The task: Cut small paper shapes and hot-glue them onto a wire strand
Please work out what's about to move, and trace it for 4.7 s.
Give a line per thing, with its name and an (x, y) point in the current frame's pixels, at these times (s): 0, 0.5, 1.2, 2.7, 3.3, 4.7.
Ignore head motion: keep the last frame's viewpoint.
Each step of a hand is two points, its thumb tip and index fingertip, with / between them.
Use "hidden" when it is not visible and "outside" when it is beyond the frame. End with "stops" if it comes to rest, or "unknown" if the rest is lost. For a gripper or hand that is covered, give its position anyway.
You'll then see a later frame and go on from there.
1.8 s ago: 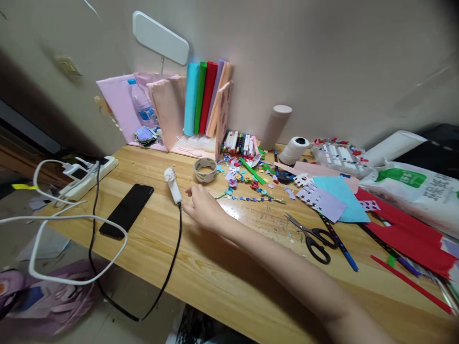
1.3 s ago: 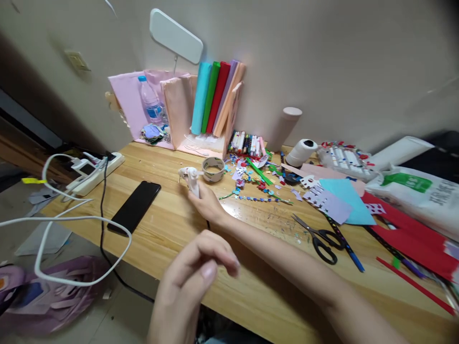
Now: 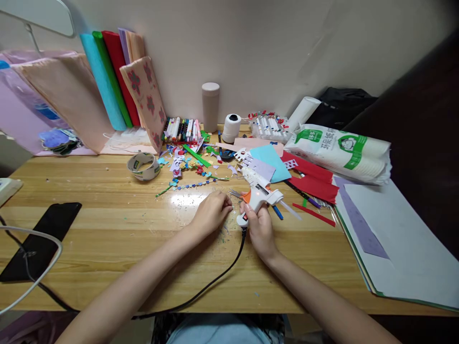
white hot glue gun: (257, 196) (255, 195) (250, 193) (240, 211) (237, 214) (104, 192)
small lilac paper cutout: hidden hidden (226, 208) (201, 195) (199, 197) (86, 223)
left hand: (230, 207)/(231, 208) (228, 207)/(228, 209) (224, 208)/(222, 211) (201, 192)/(201, 196) (201, 193)/(201, 196) (83, 227)/(88, 227)
right hand: (246, 203)/(242, 203) (244, 202)/(241, 203) (232, 206)/(233, 200) (229, 224)/(225, 222) (227, 227)/(226, 230) (98, 208)/(103, 199)

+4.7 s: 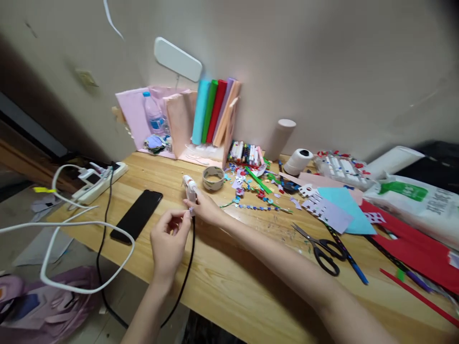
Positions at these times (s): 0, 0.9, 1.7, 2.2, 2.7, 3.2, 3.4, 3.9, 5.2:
white hot glue gun: (190, 189) (176, 184) stops
small lilac paper cutout: (191, 212) (258, 216) (292, 237) (294, 239) (294, 239) (283, 206) (279, 206) (275, 208) hidden
left hand: (190, 215)/(190, 216) (259, 217)/(255, 223) (293, 237)/(289, 241) (295, 240)/(290, 245) (295, 237)/(294, 245) (273, 207)/(271, 202) (271, 206)/(270, 204) (270, 207)/(271, 207) (270, 206)/(269, 208)
right hand: (185, 201)/(186, 194) (274, 217)/(273, 218) (305, 242)/(303, 242) (302, 244)/(300, 243) (304, 243)/(302, 244) (285, 205)/(285, 206) (282, 207)/(281, 208) (280, 208)/(279, 211) (277, 209)/(273, 205)

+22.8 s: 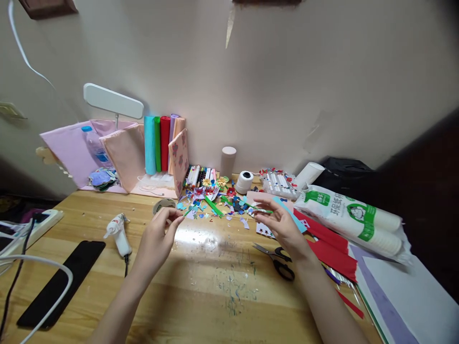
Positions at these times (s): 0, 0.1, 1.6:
wire strand with paper flowers: (217, 191) (220, 187) (260, 164)
left hand: (181, 216)/(181, 218) (185, 212)/(184, 214) (223, 192)/(221, 188)
right hand: (256, 216)/(253, 201) (260, 218)/(255, 205) (307, 199)/(297, 202)

